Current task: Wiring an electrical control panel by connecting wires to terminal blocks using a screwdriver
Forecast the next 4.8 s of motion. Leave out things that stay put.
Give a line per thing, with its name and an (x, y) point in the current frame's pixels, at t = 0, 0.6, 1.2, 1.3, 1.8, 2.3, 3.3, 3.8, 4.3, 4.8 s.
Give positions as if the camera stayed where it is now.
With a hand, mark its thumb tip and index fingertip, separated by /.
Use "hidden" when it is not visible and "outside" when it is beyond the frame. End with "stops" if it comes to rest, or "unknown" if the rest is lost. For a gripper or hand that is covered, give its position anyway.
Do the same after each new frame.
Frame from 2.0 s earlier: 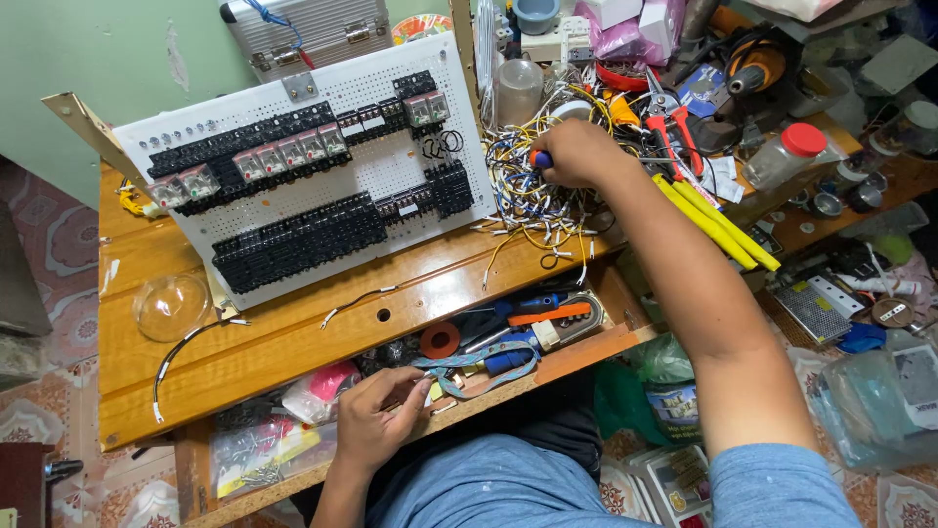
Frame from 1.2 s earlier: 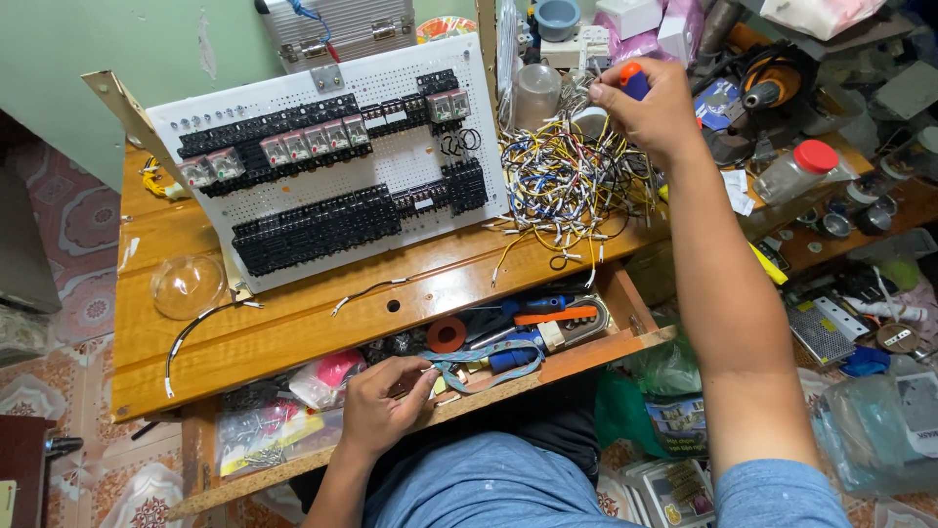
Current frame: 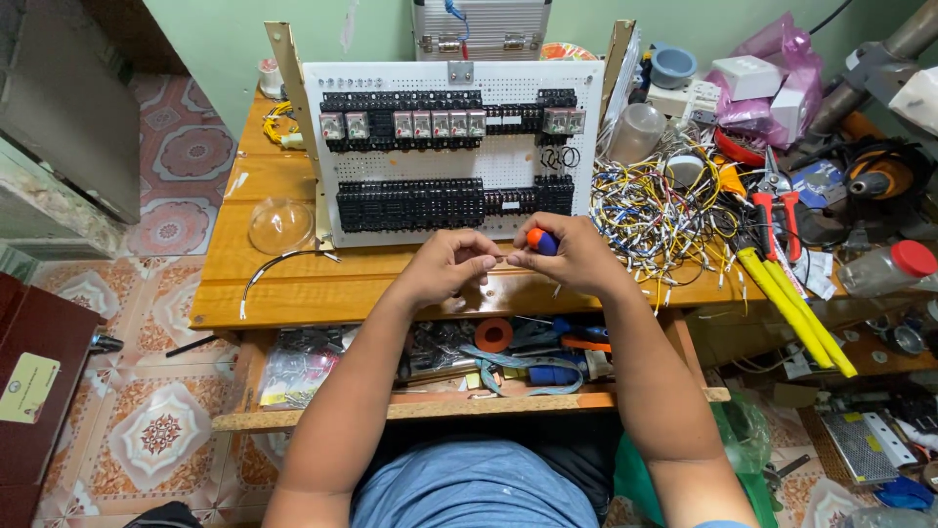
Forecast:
blue and orange screwdriver: (541, 241) (530, 237) (545, 234) (546, 232) (555, 222) (548, 224) (540, 233) (682, 178) (710, 189) (698, 179)
short black jumper wire: (498, 258) (502, 239) (504, 237) (504, 239) (508, 245) (507, 250) (502, 246) (505, 256) (504, 256) (498, 260)
left hand: (493, 260)/(498, 257) (504, 251)/(502, 241) (507, 248)/(503, 245) (508, 250)/(505, 248) (505, 246)/(509, 252) (506, 249)/(510, 257) (507, 249)/(513, 242) (507, 252)/(507, 250) (519, 258)/(510, 247) (515, 242)/(508, 223)
right hand: (515, 260)/(517, 248) (516, 247)/(516, 238) (517, 248)/(514, 239) (513, 244)/(514, 238) (518, 220)/(520, 223) (517, 233)/(515, 224) (512, 237)/(516, 228) (652, 190)/(652, 179) (701, 200)/(714, 203) (675, 195)/(673, 181)

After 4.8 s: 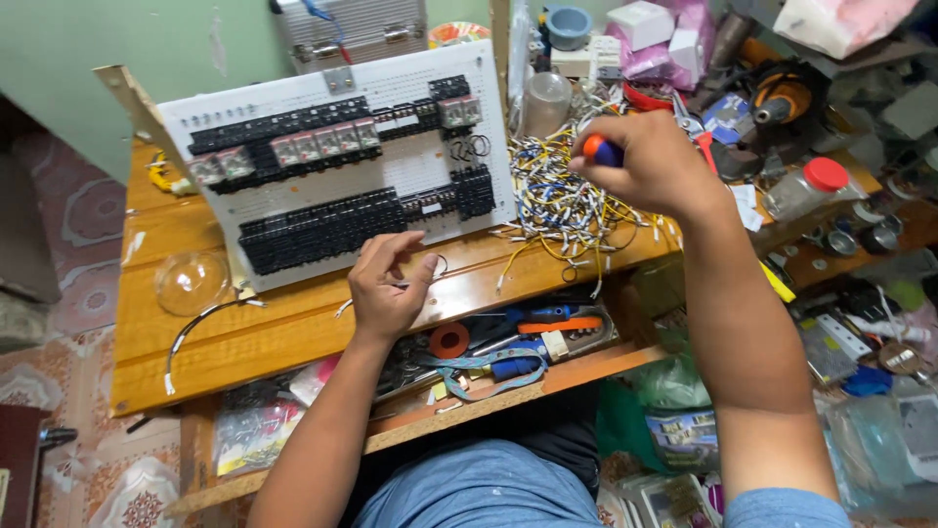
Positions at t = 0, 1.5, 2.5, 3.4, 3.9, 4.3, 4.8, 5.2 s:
blue and orange screwdriver: (602, 151) (467, 245) (468, 225) (456, 237) (459, 231) (497, 203) (512, 192) (505, 197)
short black jumper wire: (572, 164) (427, 246) (424, 246) (411, 241) (419, 246) (411, 211) (435, 153) (439, 150)
left hand: (433, 255)/(422, 236) (431, 268)/(429, 244) (423, 259)/(424, 241) (394, 242)/(400, 231) (413, 250)/(409, 245) (411, 213)/(409, 211) (428, 157)/(421, 159) (437, 150)/(439, 153)
right hand: (584, 172)/(579, 158) (441, 262)/(442, 264) (431, 241)/(424, 234) (423, 257)/(419, 244) (431, 243)/(425, 237) (461, 205)/(455, 195) (474, 191)/(475, 184) (466, 202)/(467, 191)

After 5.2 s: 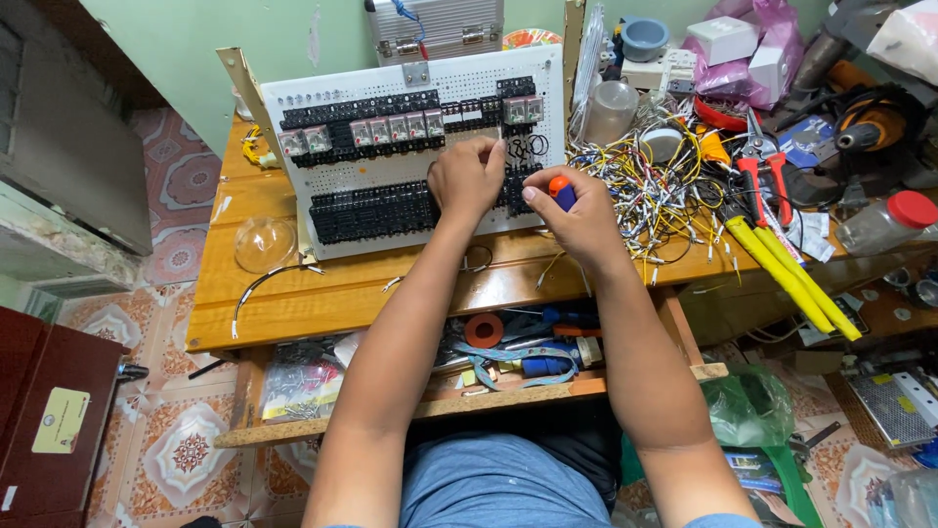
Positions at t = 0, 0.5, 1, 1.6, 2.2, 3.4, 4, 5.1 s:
blue and orange screwdriver: (561, 192) (570, 190) (592, 131) (543, 127) (541, 123) (528, 117) (526, 112) (526, 106)
right hand: (523, 193)/(525, 183) (545, 198)/(538, 173) (550, 131)/(579, 110) (516, 123)/(528, 117) (518, 120)/(525, 116) (500, 115)/(521, 105) (517, 109)/(521, 103) (511, 97)/(520, 94)

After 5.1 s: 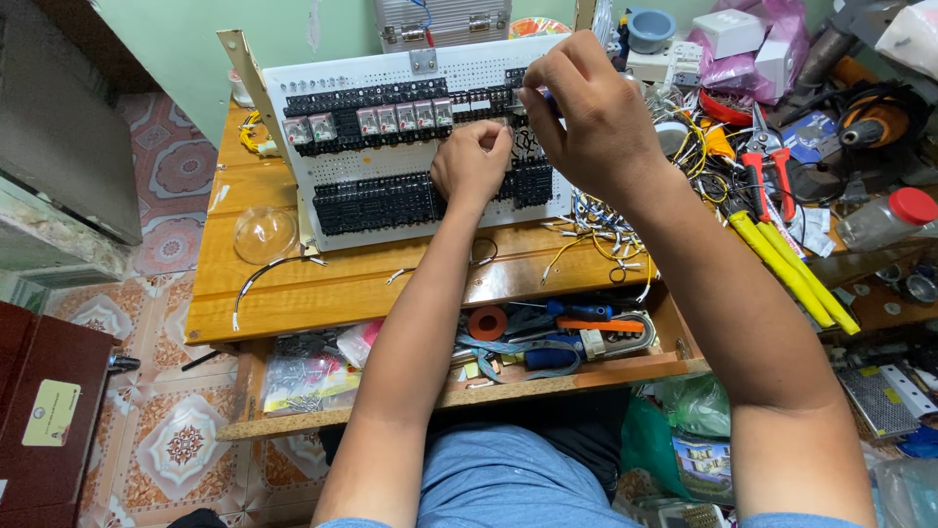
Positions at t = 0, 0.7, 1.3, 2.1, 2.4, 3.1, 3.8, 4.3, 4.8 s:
blue and orange screwdriver: (544, 97) (545, 97) (541, 107) (542, 110) (543, 106) (542, 111) (541, 116) (546, 108) (548, 110)
right hand: (528, 87)/(538, 85) (530, 86)/(534, 83) (540, 108)/(535, 94) (546, 117)/(531, 94) (522, 99)/(535, 92) (532, 108)/(536, 97) (539, 109)/(541, 78) (513, 108)/(555, 71) (533, 101)/(543, 64)

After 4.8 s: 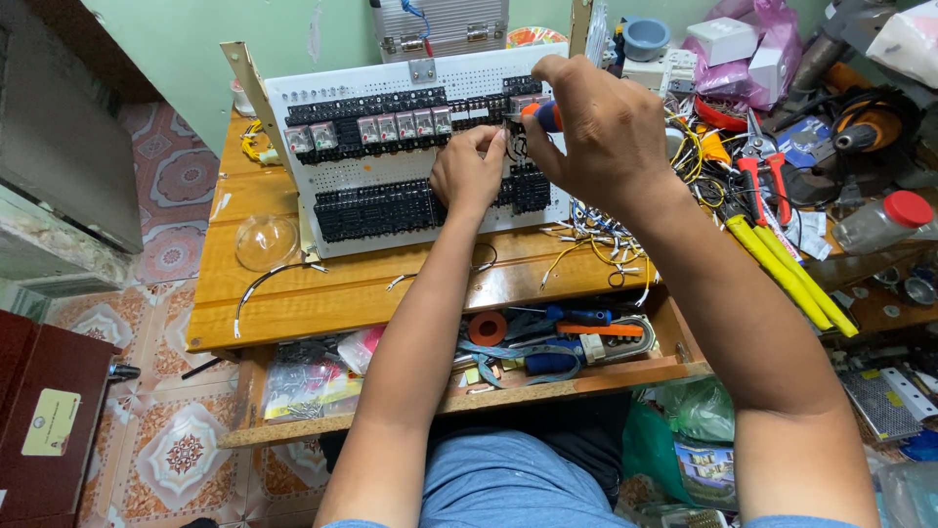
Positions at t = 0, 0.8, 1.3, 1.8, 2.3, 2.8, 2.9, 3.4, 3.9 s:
blue and orange screwdriver: (547, 116) (546, 117) (545, 116) (553, 116) (551, 115) (544, 125) (546, 126) (570, 188) (562, 215)
left hand: (504, 130)/(503, 134) (503, 130)/(504, 135) (503, 130)/(503, 135) (503, 132)/(502, 135) (503, 131)/(503, 134) (502, 134)/(503, 136) (499, 139)/(503, 136) (503, 169)/(505, 151) (503, 169)/(503, 151)
right hand: (532, 108)/(542, 72) (516, 110)/(543, 84) (513, 111)/(549, 89) (518, 106)/(556, 93) (520, 109)/(550, 90) (529, 119)/(541, 103) (532, 121)/(547, 111) (554, 183)/(565, 175) (550, 212)/(560, 203)

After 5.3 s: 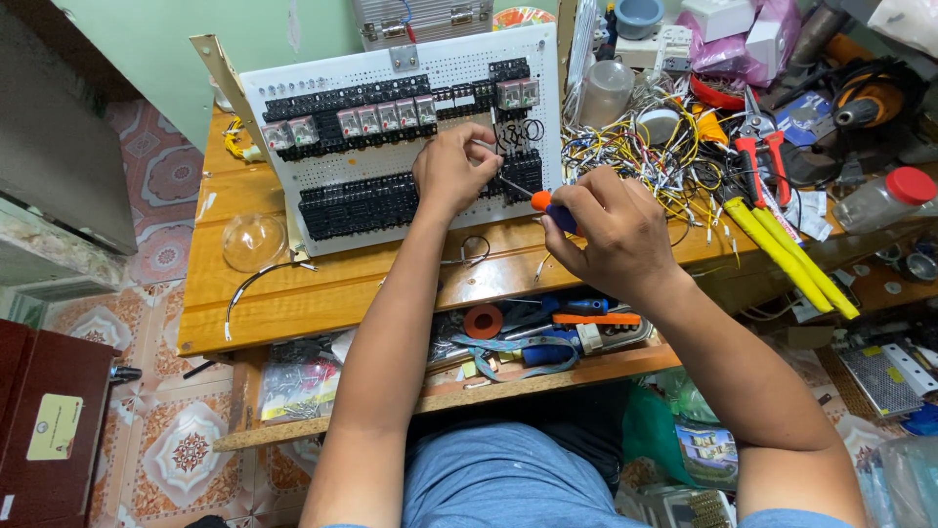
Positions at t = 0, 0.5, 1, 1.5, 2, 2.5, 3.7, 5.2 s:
blue and orange screwdriver: (557, 213) (550, 212) (544, 214) (542, 211) (541, 210) (541, 209) (537, 214) (526, 207)
right hand: (547, 212)/(558, 200) (554, 222)/(548, 201) (530, 218)/(541, 191) (532, 215)/(538, 184) (531, 214)/(536, 183) (527, 224)/(536, 183) (530, 224)/(532, 190) (534, 216)/(532, 213)

